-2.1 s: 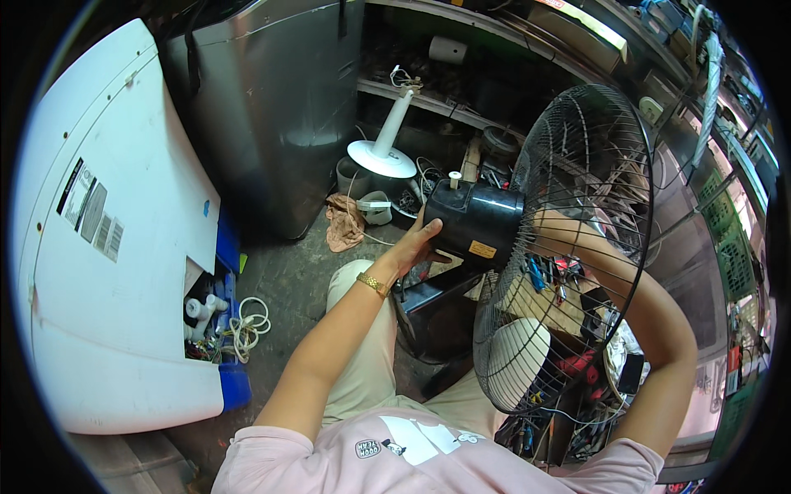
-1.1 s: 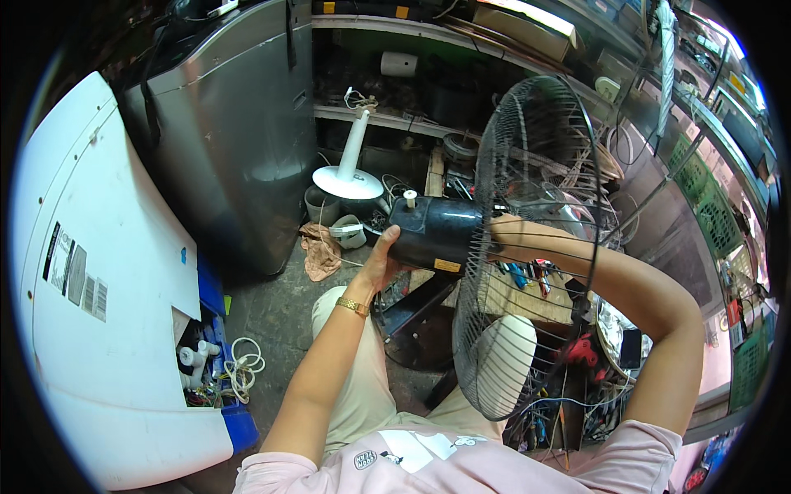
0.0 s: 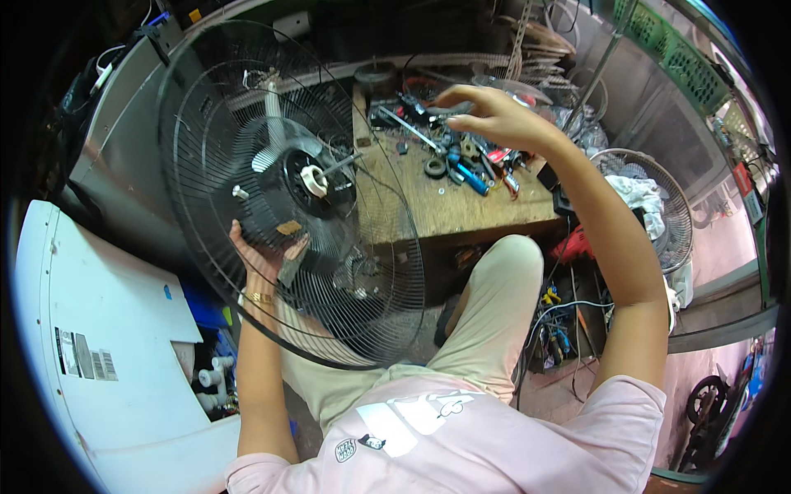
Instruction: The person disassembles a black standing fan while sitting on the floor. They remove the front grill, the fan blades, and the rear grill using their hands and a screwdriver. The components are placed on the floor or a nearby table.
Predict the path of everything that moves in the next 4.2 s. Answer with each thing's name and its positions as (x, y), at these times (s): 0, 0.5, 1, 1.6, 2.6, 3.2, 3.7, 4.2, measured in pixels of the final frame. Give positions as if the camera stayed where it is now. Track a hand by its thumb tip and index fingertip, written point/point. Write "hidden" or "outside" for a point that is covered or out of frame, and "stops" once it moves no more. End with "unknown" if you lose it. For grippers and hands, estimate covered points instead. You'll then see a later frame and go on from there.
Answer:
black fan motor and stand: (282, 201) (277, 203) (279, 185) (277, 211) (290, 198) (294, 200) (298, 198) (306, 195)
black wire rear fan grill: (297, 191) (276, 211) (277, 196) (251, 218) (278, 203) (286, 205) (301, 200) (316, 193)
white plastic grill lock nut: (314, 180) (306, 185) (306, 175) (303, 205) (317, 189) (328, 194) (337, 191) (345, 187)
claw hammer: hidden hidden hidden hidden (435, 309) (475, 237) (354, 77) (339, 75)
small white oscillation knob: (240, 193) (235, 198) (241, 181) (237, 198) (250, 188) (253, 188) (259, 182) (268, 178)
left hand: (234, 221)/(266, 203) (227, 226)/(256, 214) (231, 203)/(267, 197) (226, 213)/(258, 209) (238, 209)/(272, 200) (238, 209)/(272, 196) (242, 207)/(277, 192) (253, 202)/(279, 195)
right hand: (452, 124)/(442, 104) (462, 240)/(462, 238) (409, 294)/(408, 292) (376, 309)/(381, 308) (428, 306)/(429, 307) (499, 249)/(490, 249) (385, 98)/(371, 76) (369, 96)/(353, 82)

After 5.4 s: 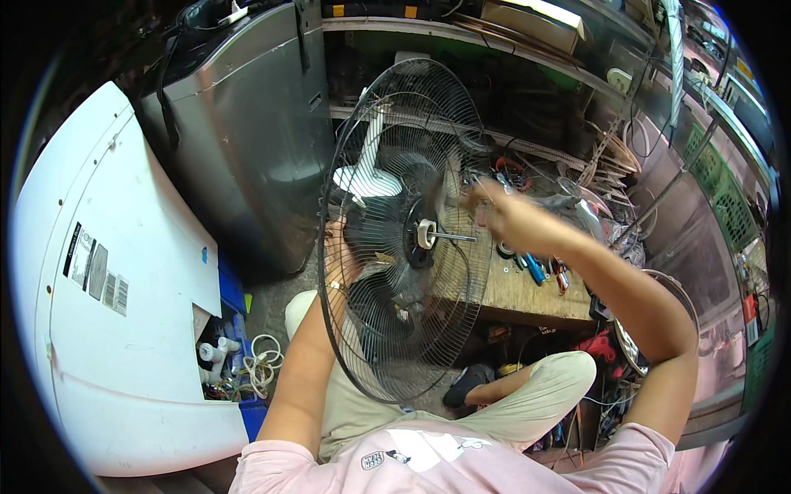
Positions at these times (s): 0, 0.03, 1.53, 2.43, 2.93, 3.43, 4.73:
white plastic grill lock nut: (426, 233) (426, 234) (424, 244) (425, 215) (420, 227) hidden (417, 232)
claw hammer: (460, 198) (449, 224) (526, 292) stops
left hand: (340, 216)/(365, 219) (340, 216)/(366, 219) (330, 224)/(354, 223) (338, 211)/(359, 207) (331, 218)/(347, 215) unknown
right hand: (474, 212)/(465, 197) (473, 231)/(463, 216) (439, 242)/(448, 244) (434, 245)/(431, 218) (413, 234)/(425, 214) (419, 243)/(416, 214) (413, 228)/(423, 233)

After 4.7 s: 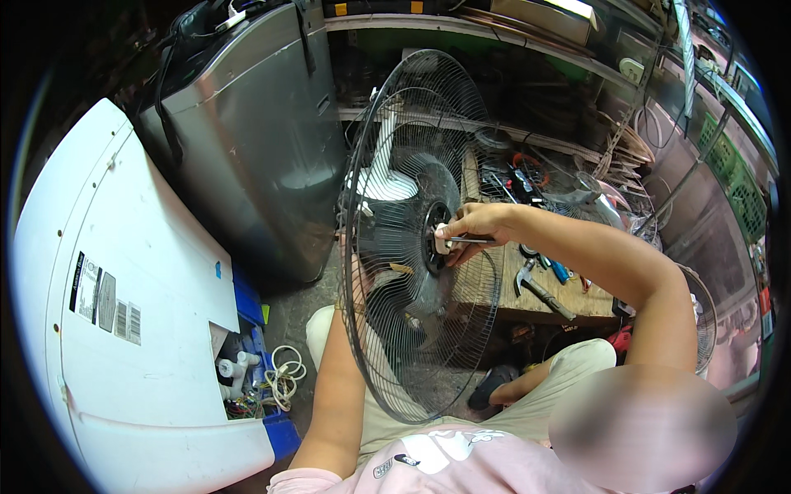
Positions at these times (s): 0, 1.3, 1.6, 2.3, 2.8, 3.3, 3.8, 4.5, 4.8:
black fan motor and stand: (395, 235) (400, 248) (400, 248) (375, 253) (313, 254) (348, 262) (376, 299) stops
black wire rear fan grill: (423, 236) (428, 253) (428, 254) (419, 253) (338, 245) (411, 206) (451, 225) (581, 193) (582, 192)
white plastic grill lock nut: (441, 238) (488, 261) (568, 203) hidden hidden hidden hidden hidden hidden
small white oscillation knob: hidden (364, 223) (364, 222) (345, 222) (269, 250) (332, 237) (365, 277) (373, 287) (373, 282)
left hand: (349, 237)/(368, 236) (351, 237)/(374, 240) (349, 237)/(370, 240) (333, 236)/(356, 240) (267, 266)/(289, 250) (319, 255)/(304, 245) (369, 288)/(354, 269) (379, 298)/(350, 272) (374, 295)/(347, 272)
right hand: (438, 235)/(446, 239) (504, 258)/(496, 250) (568, 218)/(578, 210) (513, 349)/(507, 321) (470, 325)/(461, 295) (521, 299)/(530, 257) (548, 313)/(552, 276) (625, 222)/(618, 224) (631, 221)/(620, 220)

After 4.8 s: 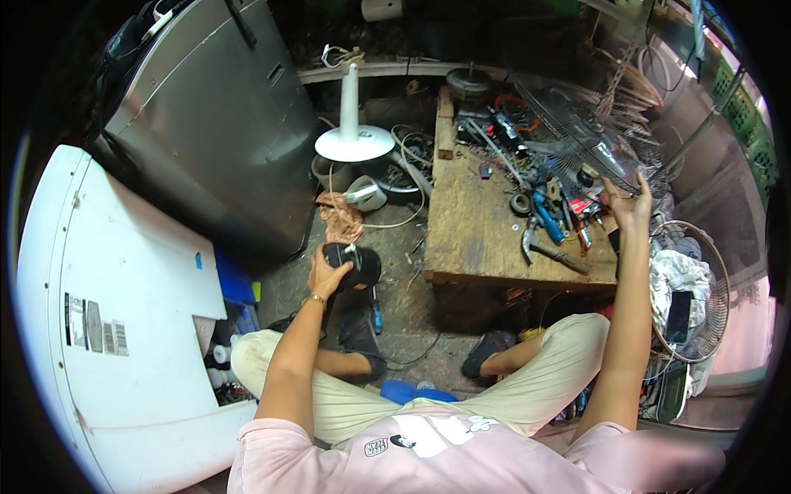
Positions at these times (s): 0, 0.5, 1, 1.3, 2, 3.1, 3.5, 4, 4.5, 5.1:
black fan motor and stand: (353, 267) (326, 217) (408, 247) (425, 251) (451, 230) (456, 234) (444, 227) (460, 230) (469, 231) (467, 224)
small white oscillation knob: (350, 249) (292, 198) (391, 224) (430, 247) (430, 231) (439, 318) (441, 342) (506, 215) hidden hidden
left hand: (351, 264)/(323, 242) (298, 230)/(274, 200) (382, 258)/(352, 205) (416, 263)/(393, 205) (423, 250)/(402, 191) (449, 238)/(429, 223) (440, 231)/(416, 215) (461, 250)/(424, 211) (458, 276)/(472, 228) (467, 267)/(475, 212)
right hand: (638, 174)/(625, 173) (435, 280)/(434, 258) (459, 281)/(466, 244) (447, 262)/(450, 230) (425, 238)/(435, 229) (445, 277)/(452, 285) (460, 333)/(455, 343) (505, 217)/(513, 218) (546, 220)/(554, 209) (531, 199)/(523, 206)

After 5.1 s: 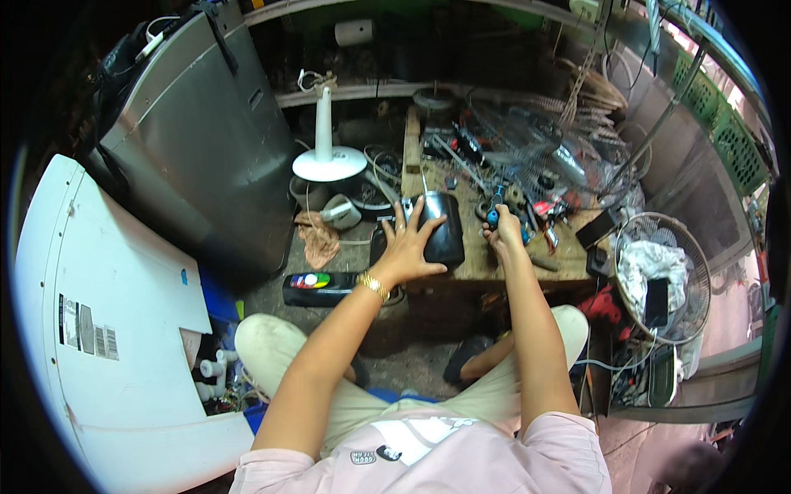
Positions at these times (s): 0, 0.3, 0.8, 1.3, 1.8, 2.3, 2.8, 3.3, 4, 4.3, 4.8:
black fan motor and stand: (435, 231) (438, 231) (434, 231) (441, 229) (436, 222) (443, 209) (434, 209) (437, 217) (440, 216) (439, 218) (432, 213)
long blue and black screwdriver: (494, 212) (470, 321) (455, 340) (467, 342) (404, 301) (439, 316) (499, 308) (497, 292) (523, 256) stops
left hand: (438, 272)/(442, 219) (423, 273)/(445, 216) (421, 272)/(443, 214) (427, 266)/(453, 209) (422, 258)/(443, 196) (445, 220)/(430, 175) (438, 218)/(403, 182) (441, 229)/(424, 185) (446, 239)/(434, 191) (443, 236)/(436, 190) (451, 232)/(459, 198)
right hand: (497, 206)/(490, 213) (466, 348)/(475, 330) (458, 362)/(462, 345) (464, 363)/(468, 349) (384, 321)/(388, 312) (409, 335)/(415, 323) (495, 335)/(500, 313) (503, 317)/(507, 291) (539, 256)/(527, 257) (536, 277)/(531, 260) (533, 272)/(539, 256)

